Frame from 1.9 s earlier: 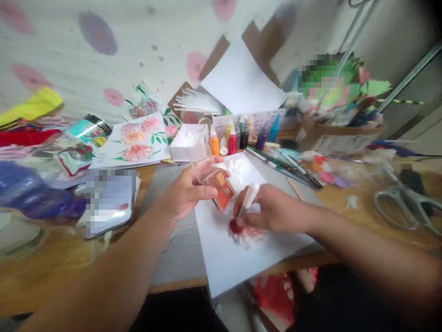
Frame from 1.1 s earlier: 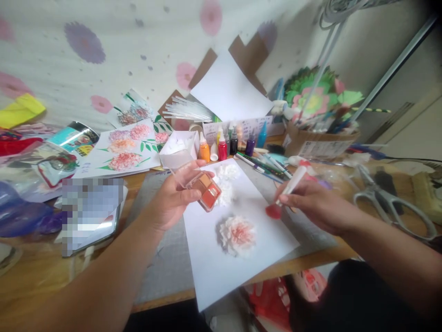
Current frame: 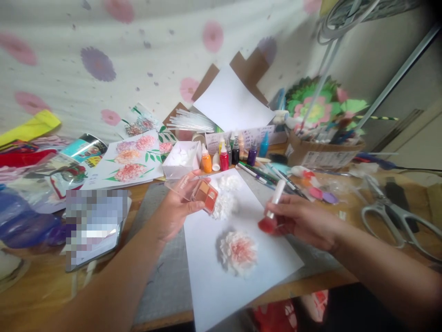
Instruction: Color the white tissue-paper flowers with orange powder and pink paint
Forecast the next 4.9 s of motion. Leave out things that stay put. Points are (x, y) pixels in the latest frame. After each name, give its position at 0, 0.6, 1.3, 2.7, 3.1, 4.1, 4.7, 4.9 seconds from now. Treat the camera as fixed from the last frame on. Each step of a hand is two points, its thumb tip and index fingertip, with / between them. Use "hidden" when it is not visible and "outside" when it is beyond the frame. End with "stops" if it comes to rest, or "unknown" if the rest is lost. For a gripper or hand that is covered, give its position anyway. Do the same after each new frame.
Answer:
white-handled makeup brush: (274, 205) (224, 171) (223, 181) (229, 174) (231, 180) (229, 183) (225, 187) (235, 178)
left hand: (205, 201)/(201, 173) (212, 194)/(215, 172) (211, 201)/(213, 175) (214, 199)/(212, 174) (214, 198)/(215, 175) stops
right hand: (263, 206)/(269, 212) (214, 175)/(219, 183) (216, 186)/(221, 191) (219, 184)/(223, 191) (220, 187)/(224, 195) stops

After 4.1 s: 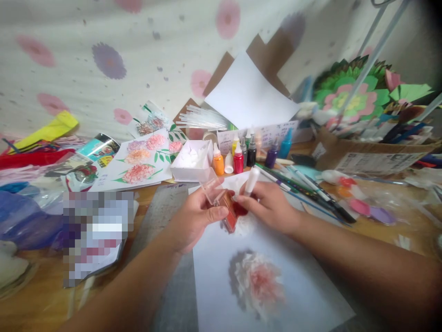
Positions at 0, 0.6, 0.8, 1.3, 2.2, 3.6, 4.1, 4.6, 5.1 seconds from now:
orange powder palette with clear lid: (225, 206) (224, 206) (224, 205) (212, 194) (215, 197) (219, 200) (218, 198) stops
white-handled makeup brush: (247, 191) (242, 196) (254, 185) (251, 186) (240, 203) (254, 189) (255, 187) (251, 190) (254, 183)
left hand: (232, 208)/(230, 179) (231, 212)/(232, 179) (231, 211)/(230, 178) (216, 189)/(212, 174) (215, 188)/(214, 178) (212, 188)/(217, 182) (213, 184)/(217, 178) (215, 187)/(216, 174) (218, 189)/(217, 174)

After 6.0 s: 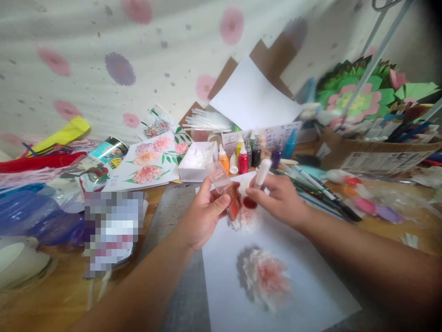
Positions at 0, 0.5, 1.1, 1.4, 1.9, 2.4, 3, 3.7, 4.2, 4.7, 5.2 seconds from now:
orange powder palette with clear lid: (230, 196) (230, 196) (228, 196) (229, 195) (231, 197) (223, 192) (219, 192) (224, 196) (232, 201) stops
white-handled makeup brush: (258, 184) (260, 180) (246, 191) (250, 186) (255, 185) (256, 179) (250, 198) (268, 182) (259, 185) (258, 184) (255, 186)
left hand: (231, 192)/(226, 173) (233, 192)/(226, 172) (232, 192)/(226, 173) (231, 192)/(226, 172) (234, 195)/(230, 172) (224, 187)/(222, 172) (223, 186)/(218, 175) (227, 190)/(224, 177) (231, 195)/(231, 175) stops
right hand: (244, 190)/(248, 201) (244, 188)/(247, 199) (242, 195)/(245, 201) (242, 192)/(247, 199) (242, 191)/(246, 200) (243, 189)/(246, 198) (240, 208)/(246, 215) (254, 193)/(256, 204) (245, 192)/(247, 200) stops

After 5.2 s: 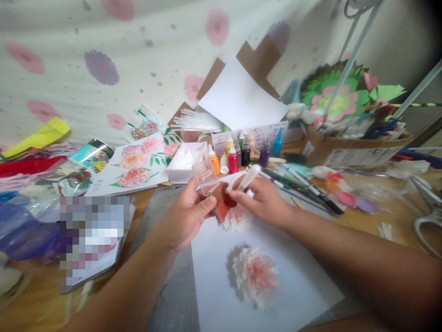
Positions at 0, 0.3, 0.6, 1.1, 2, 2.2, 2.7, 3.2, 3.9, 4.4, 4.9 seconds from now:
white-handled makeup brush: (243, 185) (234, 194) (239, 189) (242, 185) (232, 193) (234, 191) (240, 189) (240, 188) (238, 197) (249, 182) (250, 181)
right hand: (232, 193)/(234, 199) (231, 198)/(236, 204) (231, 195)/(236, 203) (230, 190)/(234, 200) (228, 194)/(233, 203) (229, 195)/(233, 202) (236, 192)/(241, 198) (230, 195)/(235, 202) (227, 202)/(232, 209) (232, 192)/(234, 202) (232, 190)/(237, 201)

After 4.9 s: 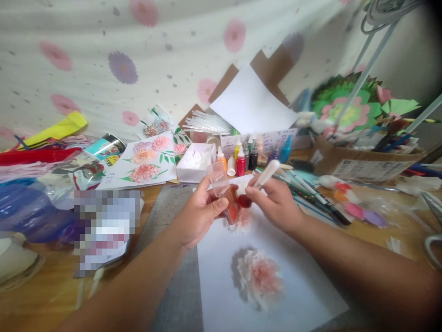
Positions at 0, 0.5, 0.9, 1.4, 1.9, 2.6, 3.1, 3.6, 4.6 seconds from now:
white-handled makeup brush: (258, 184) (256, 182) (251, 187) (255, 182) (248, 185) (244, 190) (246, 190) (249, 189) (253, 191)

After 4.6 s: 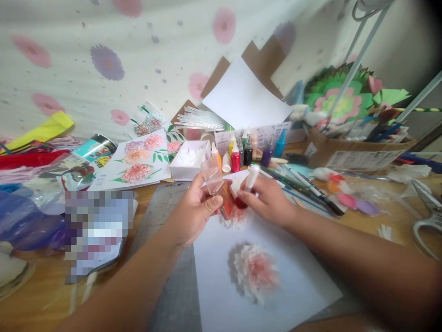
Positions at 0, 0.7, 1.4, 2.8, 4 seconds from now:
orange powder palette with clear lid: (222, 196) (222, 196) (212, 186) (213, 189) (225, 193)
left hand: (225, 194)/(220, 171) (226, 195)/(222, 171) (213, 182)/(206, 162) (213, 183)/(210, 170) (227, 192)/(221, 168)

